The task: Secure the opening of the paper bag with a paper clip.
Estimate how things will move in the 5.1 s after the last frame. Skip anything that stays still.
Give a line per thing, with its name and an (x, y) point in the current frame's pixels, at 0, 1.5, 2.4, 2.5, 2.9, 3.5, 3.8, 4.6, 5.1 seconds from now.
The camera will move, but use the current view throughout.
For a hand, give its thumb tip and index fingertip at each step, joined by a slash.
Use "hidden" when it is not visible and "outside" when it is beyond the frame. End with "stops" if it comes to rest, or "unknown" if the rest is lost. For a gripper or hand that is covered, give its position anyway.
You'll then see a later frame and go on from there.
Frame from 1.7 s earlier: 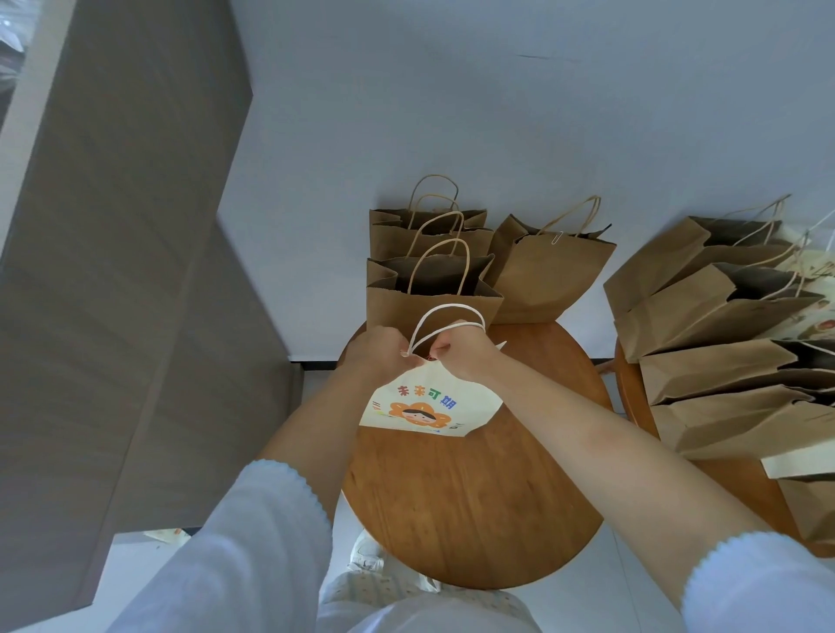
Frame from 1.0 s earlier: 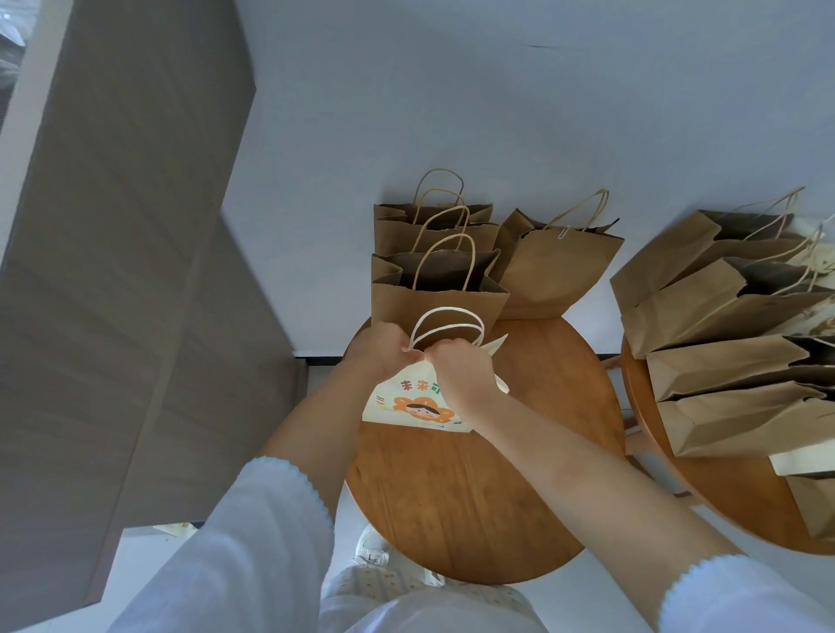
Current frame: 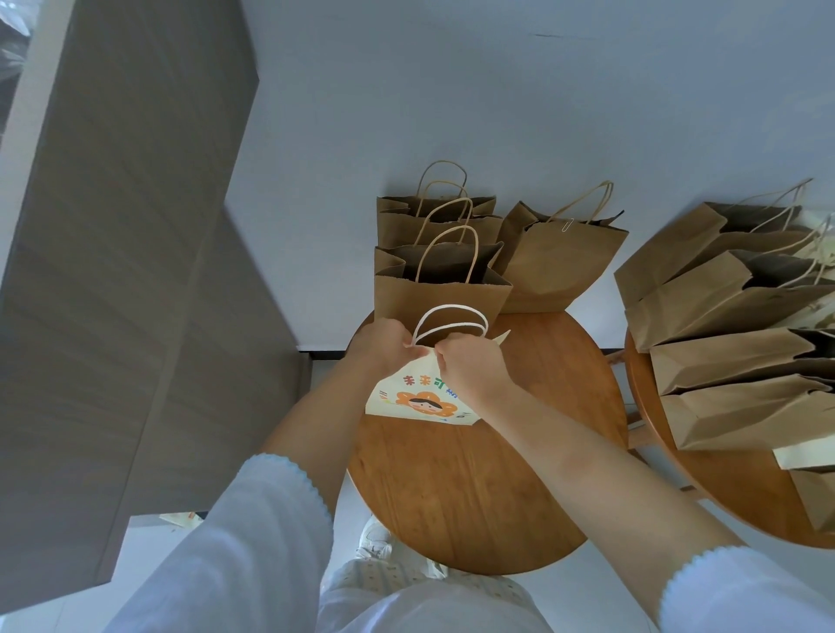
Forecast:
cream paper bag with flower print: (421, 386) (437, 389) (502, 385) (522, 383) (599, 383) (614, 359) (591, 330) (572, 316) (595, 317)
red paper clip: (434, 351) (439, 358) (518, 340) (542, 339) (625, 339) (634, 315) (603, 291) (584, 283) (607, 281)
left hand: (422, 347)/(410, 354) (399, 364)/(396, 350) (474, 335)/(472, 335) (496, 333)/(494, 332) (576, 331)/(575, 336) (590, 315)/(586, 315) (563, 296)/(561, 294) (547, 289)/(547, 284) (589, 277)/(571, 257)
right hand: (438, 354)/(437, 347) (488, 372)/(487, 355) (573, 362)/(577, 366) (599, 362)/(601, 365) (680, 365)/(678, 364) (689, 324)/(685, 323) (657, 291)/(649, 293) (632, 287)/(622, 283) (655, 296)/(645, 266)

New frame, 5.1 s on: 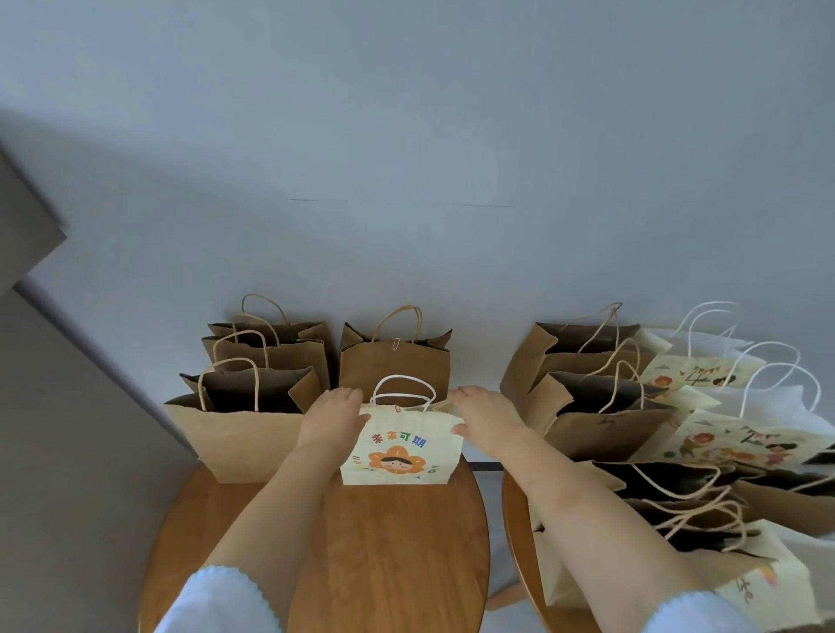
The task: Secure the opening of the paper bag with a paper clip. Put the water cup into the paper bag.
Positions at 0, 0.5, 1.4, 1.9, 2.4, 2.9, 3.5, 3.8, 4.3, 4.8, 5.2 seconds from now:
cream paper bag with flower print: (403, 445) (380, 457) stops
clear lidded water cup: hidden hidden outside outside outside outside outside outside (22, 382) (256, 440) (295, 400)
left hand: (370, 406)/(363, 384) (352, 466)/(327, 424) unknown
right hand: (449, 424)/(447, 391) (399, 461)/(406, 417) unknown

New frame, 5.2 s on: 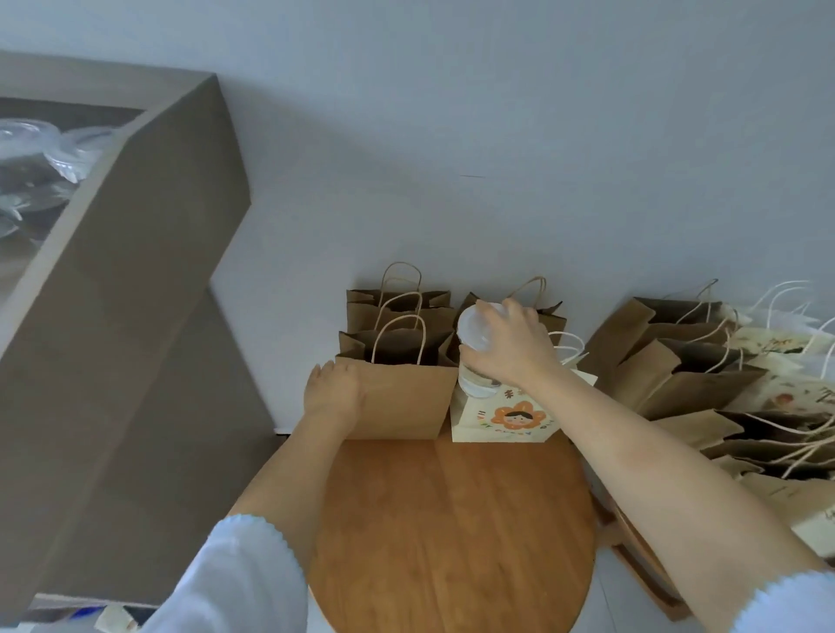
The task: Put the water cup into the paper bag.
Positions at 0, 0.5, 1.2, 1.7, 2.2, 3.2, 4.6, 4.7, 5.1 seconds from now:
clear lidded water cup: (479, 350) (473, 334) (466, 347) (474, 380) (488, 383) (405, 446) (408, 504) (410, 505) (411, 496)
brown paper bag: (398, 392) (397, 393) (392, 437) (404, 486) (405, 486) (409, 502) (409, 473) (409, 473) (399, 483)
left hand: (355, 382)/(351, 368) (347, 359)/(348, 349) (336, 435)/(344, 446) (371, 464)/(359, 454) (385, 451)/(381, 448) (387, 534)/(377, 434) (385, 511)/(371, 425) (385, 510)/(371, 427) (382, 475)/(380, 422)
right hand: (459, 343)/(478, 296) (456, 327)/(475, 288) (448, 339)/(465, 289) (456, 376)/(468, 321) (471, 385)/(479, 323) (410, 482)/(367, 416) (422, 507)/(381, 482) (421, 507)/(381, 481) (412, 474)/(406, 439)

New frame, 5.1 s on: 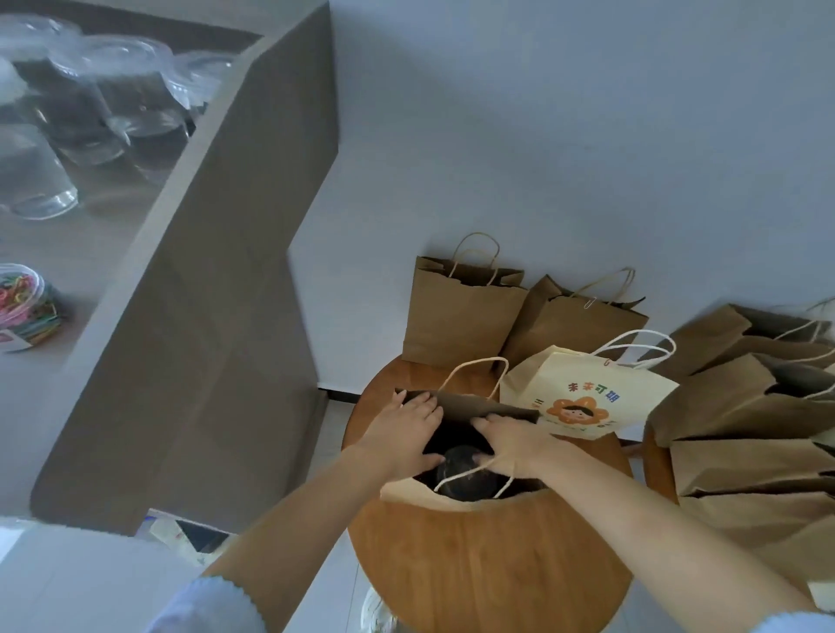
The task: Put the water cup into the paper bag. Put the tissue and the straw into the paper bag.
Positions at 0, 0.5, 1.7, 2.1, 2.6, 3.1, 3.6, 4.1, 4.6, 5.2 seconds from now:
brown paper bag: (459, 459) (456, 479) stops
left hand: (445, 449)/(445, 395) (434, 400)/(402, 373) outside outside outside outside outside outside outside outside
right hand: (472, 453)/(467, 417) (439, 402)/(445, 344) outside outside outside outside outside outside outside outside

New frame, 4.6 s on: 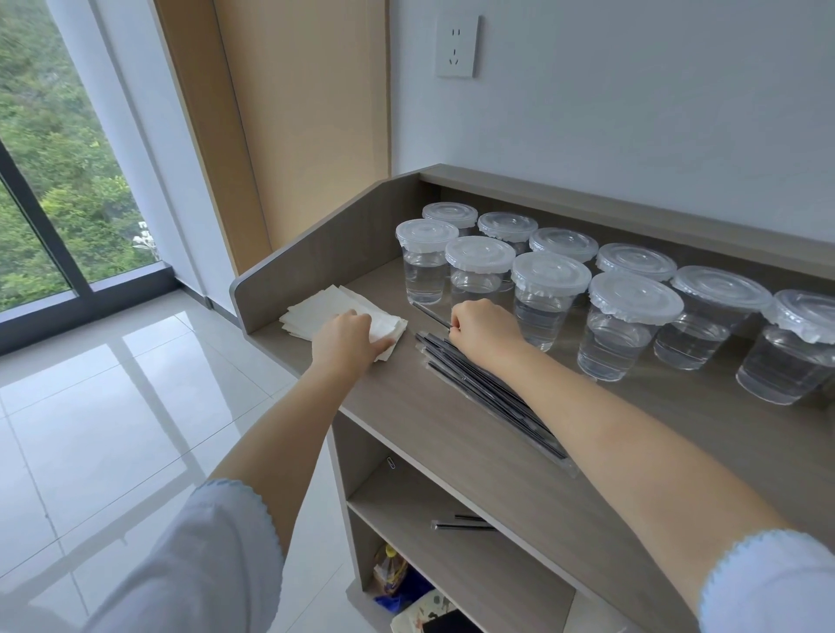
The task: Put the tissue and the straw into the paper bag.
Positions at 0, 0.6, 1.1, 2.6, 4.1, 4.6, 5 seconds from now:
wrapped black straw: (450, 326) (451, 319) (442, 281) outside outside hidden hidden
white tissue: (342, 313) (343, 314) (374, 278) outside outside outside outside
left hand: (390, 329)/(361, 332) (365, 311)/(364, 329) (351, 236)/(356, 244) outside outside outside outside
right hand: (457, 323)/(458, 325) (464, 316)/(462, 322) (431, 274)/(434, 264) outside outside outside outside

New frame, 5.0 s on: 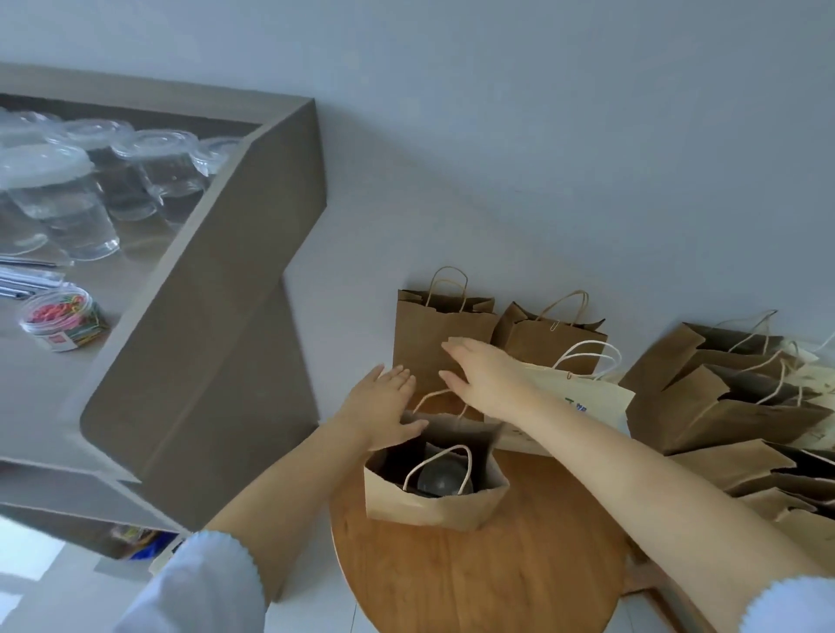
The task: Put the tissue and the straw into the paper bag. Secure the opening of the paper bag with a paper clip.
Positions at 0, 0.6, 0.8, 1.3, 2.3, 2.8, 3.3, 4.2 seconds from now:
pink-red paper clip: hidden hidden hidden hidden (39, 273) (163, 239) (406, 317) (469, 389)
left hand: (431, 413)/(420, 367) (203, 211)/(168, 200) (33, 282)/(10, 263) outside outside (88, 240)/(94, 232) (347, 307)/(349, 281) (458, 388)/(461, 409)
right hand: (438, 367)/(438, 334) (225, 198)/(242, 166) (97, 250)/(127, 220) (46, 289)/(46, 262) (34, 256)/(50, 261) (153, 225)/(178, 230) (408, 315)/(416, 318) (479, 393)/(467, 370)

